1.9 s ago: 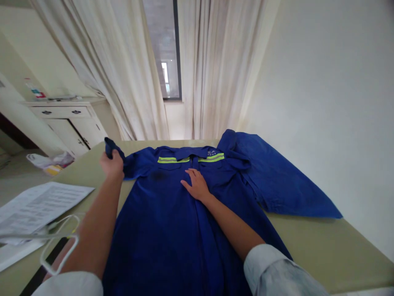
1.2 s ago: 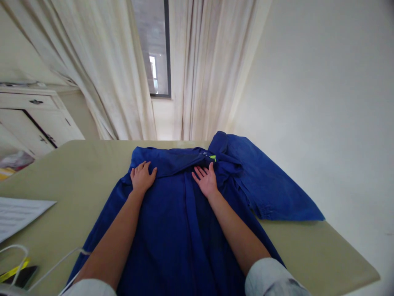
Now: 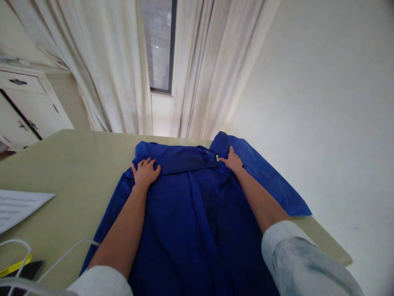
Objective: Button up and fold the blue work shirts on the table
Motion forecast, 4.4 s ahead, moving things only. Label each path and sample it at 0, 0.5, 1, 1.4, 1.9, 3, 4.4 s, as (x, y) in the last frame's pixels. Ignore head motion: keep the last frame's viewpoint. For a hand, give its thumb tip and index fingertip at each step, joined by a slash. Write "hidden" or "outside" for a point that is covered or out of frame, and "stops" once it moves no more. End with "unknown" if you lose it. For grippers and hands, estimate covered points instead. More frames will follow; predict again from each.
blue work shirt with reflective stripes: (188, 214) (188, 212) (186, 211) (185, 210) (182, 211) (183, 215) (192, 229)
left hand: (158, 166)/(156, 161) (158, 166)/(156, 161) (159, 166)/(156, 161) (157, 165)/(152, 155) (156, 155)/(156, 149) (147, 163)/(143, 153) (177, 187)/(182, 180)
right hand: (221, 152)/(228, 148) (271, 159)/(268, 158) unknown

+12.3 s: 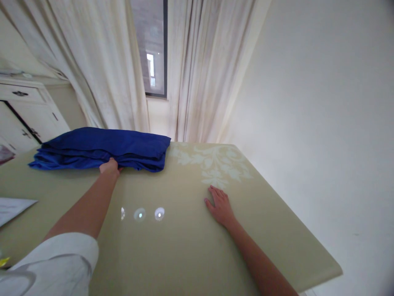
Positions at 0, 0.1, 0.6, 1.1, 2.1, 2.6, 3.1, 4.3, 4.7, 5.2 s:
blue work shirt with reflective stripes: (108, 144) (106, 146) (105, 145) (158, 224) (207, 227) (196, 201) (206, 222) (192, 240) (182, 231) (183, 229)
folded blue work trousers: (92, 165) (91, 167) (98, 149) stops
left hand: (119, 150)/(114, 155) (116, 152)/(112, 157) (158, 156)/(157, 156) (199, 268)/(205, 244) (182, 211)/(184, 190) (203, 169)/(206, 136) (171, 185)/(163, 169) (195, 189)/(193, 182) (130, 175)/(122, 167) (118, 161)/(110, 161)
right hand: (207, 200)/(207, 189) (207, 199)/(207, 189) (207, 199)/(207, 189) (218, 197)/(214, 183) (177, 200)/(184, 177) unknown

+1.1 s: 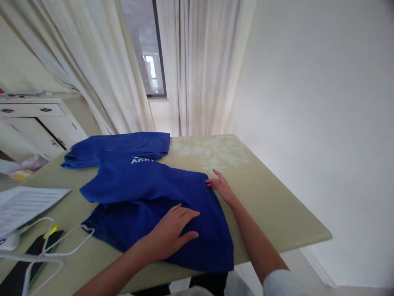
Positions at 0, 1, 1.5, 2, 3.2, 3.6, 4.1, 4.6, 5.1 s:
blue work shirt with reflective stripes: (163, 201) (203, 202) (187, 176) (206, 201) (194, 216) (185, 209) (185, 208) (188, 208) (179, 195)
left hand: (194, 229)/(199, 213) (177, 187)/(179, 172) (189, 150)/(190, 124) (172, 172)/(165, 159) (194, 174)/(192, 169) (138, 166)/(131, 160) (127, 155)/(121, 155) (156, 162)/(157, 159) (171, 164)/(174, 156)
right hand: (212, 178)/(211, 168) (176, 182)/(182, 164) unknown

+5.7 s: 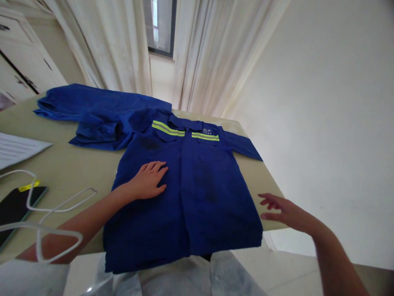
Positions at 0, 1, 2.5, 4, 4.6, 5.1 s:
blue work shirt with reflective stripes: (183, 185) (188, 189) (189, 189) (193, 181) (189, 183) (190, 187)
left hand: (166, 184)/(170, 170) (198, 168)/(207, 164) (188, 144)/(193, 141) (201, 239)/(209, 236) (198, 229)/(198, 235) (165, 224)/(167, 200)
right hand: (262, 214)/(256, 197) (190, 141)/(189, 138) (194, 152)/(192, 152) (209, 249)/(211, 239) (225, 247)/(222, 249) (208, 245)/(213, 222)

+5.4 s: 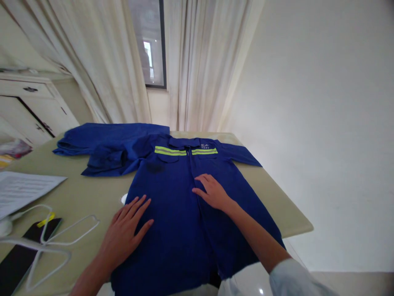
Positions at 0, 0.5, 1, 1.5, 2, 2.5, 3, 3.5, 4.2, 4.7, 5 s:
blue work shirt with reflective stripes: (191, 201) (185, 192) (186, 193) (186, 194) (186, 194) (186, 194) (190, 195) (191, 192) (189, 191) stops
left hand: (151, 224)/(151, 204) (149, 221)/(151, 202) (150, 221)/(152, 202) (149, 220)/(151, 202) (149, 174)/(147, 166) (151, 166)/(149, 161) (192, 253)/(191, 249) (198, 269)/(202, 260) (194, 258)/(197, 256) (202, 260)/(203, 261) (201, 258)/(203, 260)
right hand: (192, 190)/(193, 182) (181, 134)/(180, 127) (196, 138)/(197, 135) (180, 142)/(182, 139) (178, 159)/(182, 150) (181, 153)/(181, 147) (201, 258)/(200, 243) (209, 258)/(202, 252) (215, 259)/(210, 255) stops

